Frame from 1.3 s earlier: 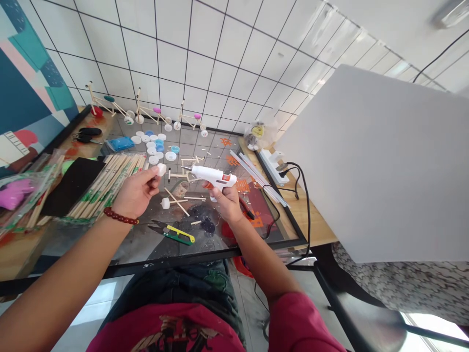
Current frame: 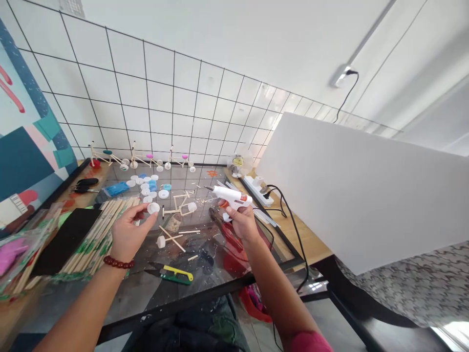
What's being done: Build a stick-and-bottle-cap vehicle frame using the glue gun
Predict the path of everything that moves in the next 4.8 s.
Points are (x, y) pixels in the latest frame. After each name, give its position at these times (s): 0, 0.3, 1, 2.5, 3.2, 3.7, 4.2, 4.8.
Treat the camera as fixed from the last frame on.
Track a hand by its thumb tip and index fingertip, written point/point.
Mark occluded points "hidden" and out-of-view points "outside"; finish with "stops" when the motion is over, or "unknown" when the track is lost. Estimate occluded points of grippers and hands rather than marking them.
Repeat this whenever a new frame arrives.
white bottle cap: (153, 208) (145, 205) (146, 211) (147, 212) (157, 224) (141, 214) (135, 205) (146, 212)
left hand: (156, 215)/(151, 206) (149, 210)/(142, 204) (142, 214)/(148, 209) (141, 216)/(151, 209) (150, 224)/(167, 223) (135, 216)/(149, 215) (128, 208)/(138, 204) (141, 215)/(151, 209)

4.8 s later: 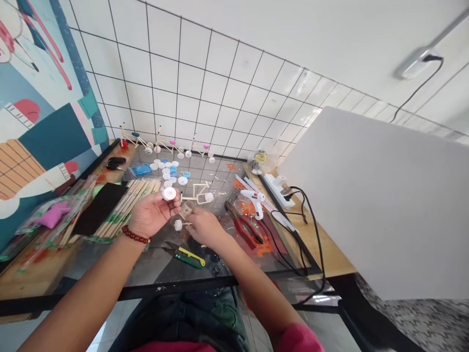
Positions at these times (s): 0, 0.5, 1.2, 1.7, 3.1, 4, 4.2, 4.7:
white bottle cap: (169, 194) (177, 197) (189, 211) (193, 214) (195, 212) (185, 206) (182, 208) (179, 208)
white bottle cap with stick axle: (178, 225) (201, 204) (205, 207) (213, 202) (209, 200) (205, 208) (198, 213) (196, 212)
left hand: (165, 195)/(173, 191) (175, 202)/(171, 195) (189, 214)/(191, 207) (195, 218)/(195, 210) (197, 214)/(197, 206) (190, 212)/(187, 202) (186, 212)/(184, 205) (184, 211)/(181, 206)
right hand: (188, 227)/(187, 226) (198, 212)/(198, 215) (196, 211)/(195, 211) (201, 208)/(200, 209) (201, 204)/(201, 208) (195, 218)/(199, 200) (204, 218)/(211, 196) (198, 232)/(198, 235)

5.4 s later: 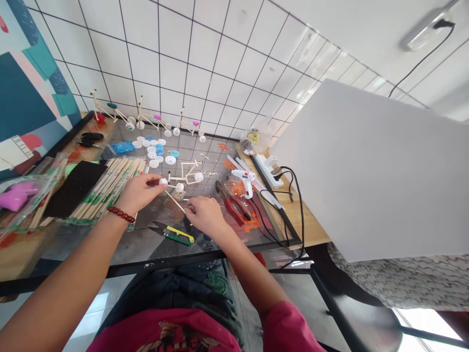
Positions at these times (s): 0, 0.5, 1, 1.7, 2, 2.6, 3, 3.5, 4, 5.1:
white bottle cap: (163, 183) (163, 182) (163, 183) (166, 184) (171, 189) (176, 198) stops
white bottle cap with stick axle: (180, 188) (179, 186) (179, 186) (181, 188) (188, 190) (194, 193) stops
long wooden stick: (176, 202) (176, 202) (171, 198) (178, 212) (184, 213) stops
left hand: (168, 185)/(163, 182) (168, 184)/(162, 182) (167, 184)/(163, 183) (169, 185)/(165, 185) (175, 192)/(172, 190) (164, 188)/(164, 191) (156, 181)/(156, 179) (183, 188)/(177, 196) (174, 184)/(175, 179) (170, 186)/(168, 178)
right hand: (189, 209)/(188, 211) (184, 210)/(185, 210) (179, 205)/(179, 204) (189, 212)/(193, 213) (196, 197)/(193, 190) (199, 188)/(197, 190) (200, 188)/(198, 190) (185, 195)/(183, 187) (220, 189)/(215, 189) unknown

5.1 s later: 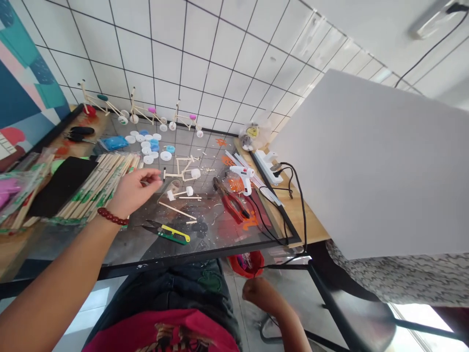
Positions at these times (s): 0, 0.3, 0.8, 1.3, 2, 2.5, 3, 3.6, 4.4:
white bottle cap with stick axle: (189, 191) (188, 191) hidden hidden hidden (190, 188) (187, 191) (176, 198) (178, 190)
left hand: (163, 184)/(161, 175) (175, 202)/(171, 190) (172, 192)/(173, 184) (177, 193)/(178, 186) (172, 200)/(171, 182) (174, 200)/(173, 184) (169, 194)/(172, 185) (169, 190)/(175, 193) (170, 190)/(177, 196)

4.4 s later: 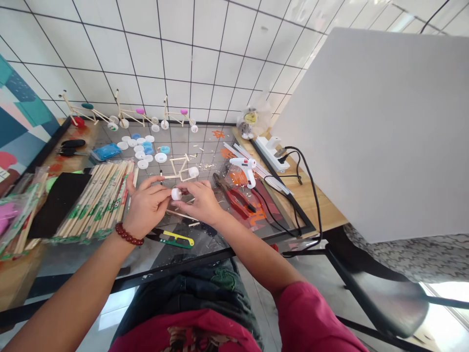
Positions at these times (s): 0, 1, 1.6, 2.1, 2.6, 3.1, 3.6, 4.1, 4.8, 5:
white bottle cap: hidden hidden hidden hidden hidden hidden (172, 187) (169, 192) (164, 195) (164, 195)
white bottle cap with stick axle: (176, 194) (176, 199) (176, 196) (177, 198) (177, 198) (177, 199) (194, 185) (190, 189) (186, 195) (187, 194)
left hand: (168, 194)/(177, 199) (168, 197)/(175, 206) (166, 196)/(176, 203) (169, 198)/(174, 206) (166, 198)/(173, 208) (168, 200)/(173, 210) (169, 201)/(167, 181) (170, 198)/(170, 190) (170, 198)/(165, 189) (165, 193)/(167, 180)
right hand: (171, 204)/(175, 191) (182, 202)/(172, 200) (171, 208)/(173, 188) (182, 201)/(172, 197) (172, 208)/(174, 198) (181, 206)/(174, 201) (191, 192)/(191, 182) (188, 195)/(187, 186) (182, 201)/(184, 193) (182, 200)/(184, 191)

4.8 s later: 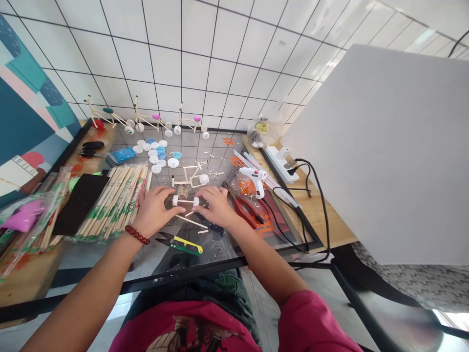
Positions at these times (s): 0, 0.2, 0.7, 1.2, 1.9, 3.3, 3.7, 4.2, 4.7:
white bottle cap: (175, 200) (176, 201) (176, 202) (177, 204) (176, 188) (176, 201) (176, 202) (174, 201) (172, 201)
white bottle cap with stick axle: (196, 201) (197, 200) (197, 199) (198, 197) (196, 186) (197, 200) stops
long wooden stick: (191, 221) (191, 221) (191, 221) (191, 221) (188, 209) (190, 221) stops
left hand: (181, 204)/(177, 195) (177, 200)/(179, 186) (176, 200)/(181, 204) (152, 185)/(159, 189) (180, 207)/(181, 213) (179, 204)/(179, 197) (178, 205)/(179, 197) (177, 204)/(177, 196) (173, 203)/(177, 196)
right hand: (192, 207)/(194, 199) (192, 207)/(194, 198) (193, 205)/(193, 197) (196, 202)/(195, 196) (188, 216)/(187, 196) (195, 205)/(192, 191) stops

